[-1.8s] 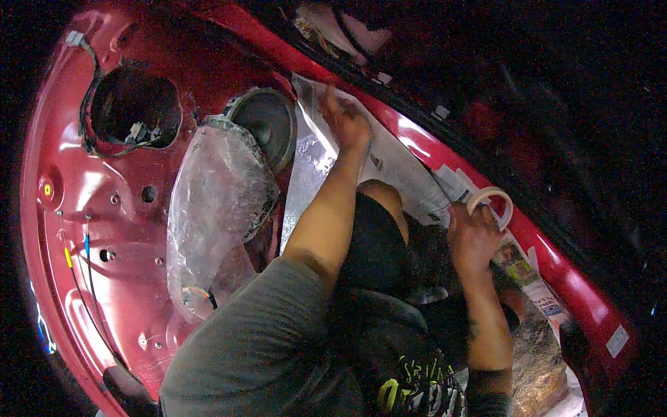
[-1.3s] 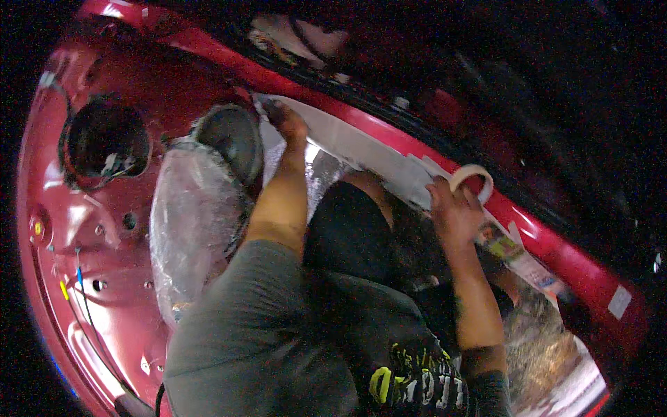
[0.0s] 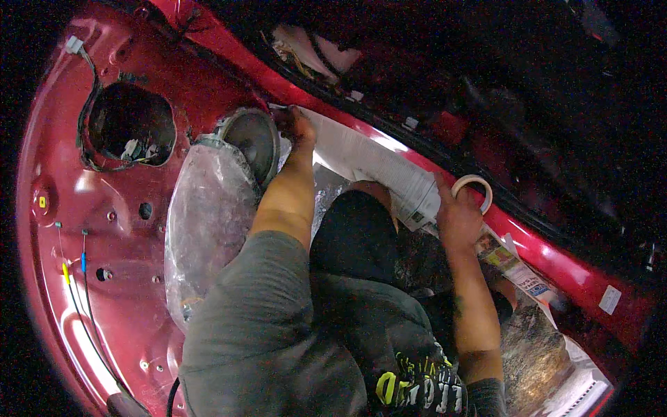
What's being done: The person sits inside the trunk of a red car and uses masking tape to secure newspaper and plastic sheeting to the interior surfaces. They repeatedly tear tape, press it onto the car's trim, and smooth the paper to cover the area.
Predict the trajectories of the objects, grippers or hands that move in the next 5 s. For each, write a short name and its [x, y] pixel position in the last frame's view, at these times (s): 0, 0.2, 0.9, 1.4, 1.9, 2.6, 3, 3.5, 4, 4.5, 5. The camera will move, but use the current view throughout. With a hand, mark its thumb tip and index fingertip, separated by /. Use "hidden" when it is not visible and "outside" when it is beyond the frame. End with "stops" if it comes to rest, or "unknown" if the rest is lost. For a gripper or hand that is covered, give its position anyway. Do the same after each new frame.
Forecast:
roll of masking tape: [471, 194] [471, 195] [473, 219] [497, 210] [481, 197] [459, 179] [443, 199] [443, 202] [441, 195] [532, 131] [414, 102]
grey folded newspaper sheet: [360, 158] [360, 157] [378, 168] stops
strip of masking tape: hidden hidden hidden hidden hidden hidden hidden hidden [427, 200] [378, 144] [353, 126]
left hand: [292, 105]/[277, 105] [290, 104]/[274, 104] [400, 97]/[384, 82] [480, 228]/[499, 207] [521, 177]/[526, 152] [451, 193]/[457, 170] [430, 193]/[431, 183] [430, 198]/[430, 186] [421, 199]/[412, 191] [356, 146]/[346, 148] [345, 127]/[336, 126]
right hand: [447, 195]/[442, 171] [447, 199]/[440, 176] [455, 235]/[506, 197] [476, 231]/[519, 196] [525, 174]/[522, 158] [449, 204]/[485, 165] [432, 221]/[456, 185] [433, 223]/[460, 178] [432, 221]/[454, 170] [493, 138]/[505, 118] [370, 128]/[379, 121]

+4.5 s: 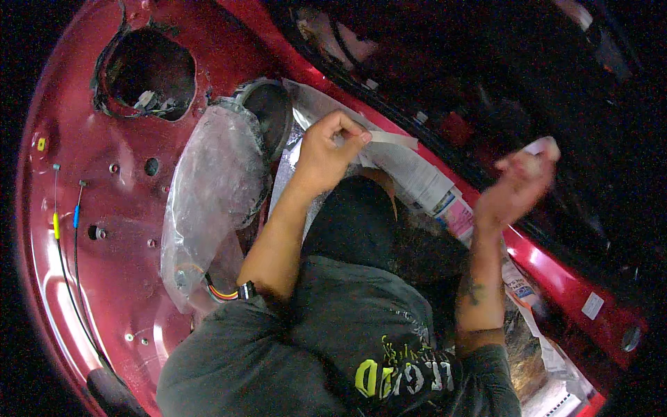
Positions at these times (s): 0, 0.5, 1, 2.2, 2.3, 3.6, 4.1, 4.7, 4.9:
roll of masking tape: [538, 152] [427, 104] [418, 106] [414, 126] [416, 126] [428, 221] [427, 236] [502, 226] [525, 233]
strip of masking tape: [392, 139] [366, 117] [365, 118] [366, 117] [366, 117] [354, 115] stops
strip of masking tape: hidden hidden hidden hidden hidden hidden hidden [449, 207] [369, 154]
left hand: [368, 136]/[357, 137] [356, 117]/[346, 114] [357, 111]/[349, 109] [374, 137]/[369, 116] [373, 137]/[368, 115] [416, 230]/[415, 209] [417, 228]/[416, 222] [420, 205]/[407, 202] [361, 152]/[353, 145]
right hand: [501, 152]/[514, 136] [379, 121]/[389, 116] [381, 122]/[390, 121] [394, 144]/[385, 125] [395, 147]/[388, 126] [415, 239]/[443, 204] [419, 253]/[442, 219] [509, 233]/[520, 223] [482, 217]/[496, 200]

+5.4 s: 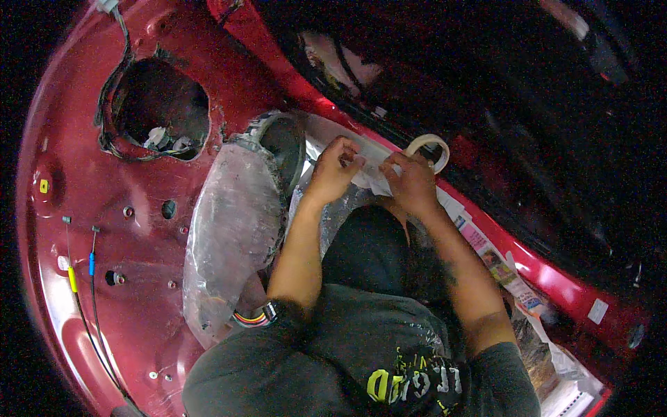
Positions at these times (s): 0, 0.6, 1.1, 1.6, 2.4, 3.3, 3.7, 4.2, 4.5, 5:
roll of masking tape: [427, 153] [360, 106] [355, 100] [362, 121] [471, 232] [480, 274] [485, 265] [556, 257] [457, 205] [539, 245]
strip of masking tape: [372, 165] hidden hidden hidden [335, 116] stops
strip of masking tape: hidden hidden hidden hidden hidden hidden [474, 268] [434, 132] [426, 124] [452, 212]
left hand: [361, 162]/[356, 151] [331, 130]/[323, 122] [331, 131]/[320, 122] [328, 132]/[315, 123] [446, 230]/[443, 207] [469, 276]/[472, 266] [468, 270]/[467, 260] [411, 150]/[405, 149] [402, 135]/[390, 136] [442, 199]/[432, 192]
right hand: [384, 169]/[390, 165] [336, 126]/[343, 120] [331, 121]/[342, 122] [345, 147]/[344, 135] [462, 258]/[508, 226] [464, 290]/[499, 265] [471, 279]/[498, 253] [513, 246]/[525, 233] [428, 207]/[441, 180] [501, 240]/[509, 226]

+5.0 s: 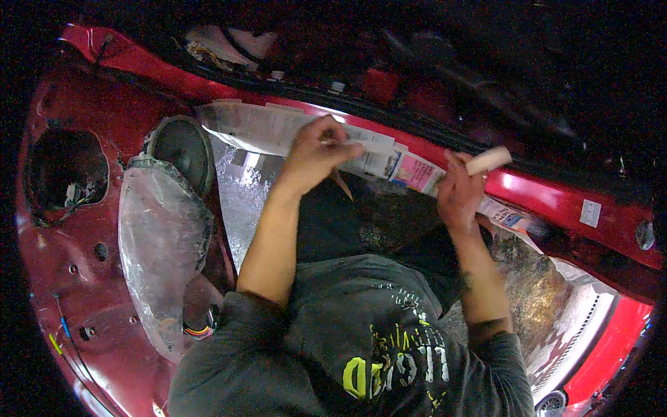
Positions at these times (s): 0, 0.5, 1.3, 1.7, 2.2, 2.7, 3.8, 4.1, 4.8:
roll of masking tape: [488, 161] [447, 129] [444, 148] [444, 206] [423, 197] [415, 205] [421, 230] [419, 236] [468, 244]
strip of masking tape: [367, 152] [383, 132] [390, 137] stops
left hand: [350, 142]/[338, 138] [375, 129]/[360, 124] [383, 151]/[378, 133] [345, 148]/[339, 125] [408, 217]/[411, 189] [405, 220]/[405, 204] [412, 236]/[413, 222] [409, 234]/[410, 224] [406, 200]/[397, 193]
right hand: [440, 166]/[444, 147] [398, 136]/[408, 135] [419, 161]/[401, 142] [431, 211]/[453, 173] [412, 225]/[448, 181] [408, 224]/[436, 181] [416, 243]/[444, 204] [412, 246]/[440, 208] [477, 236]/[482, 229]

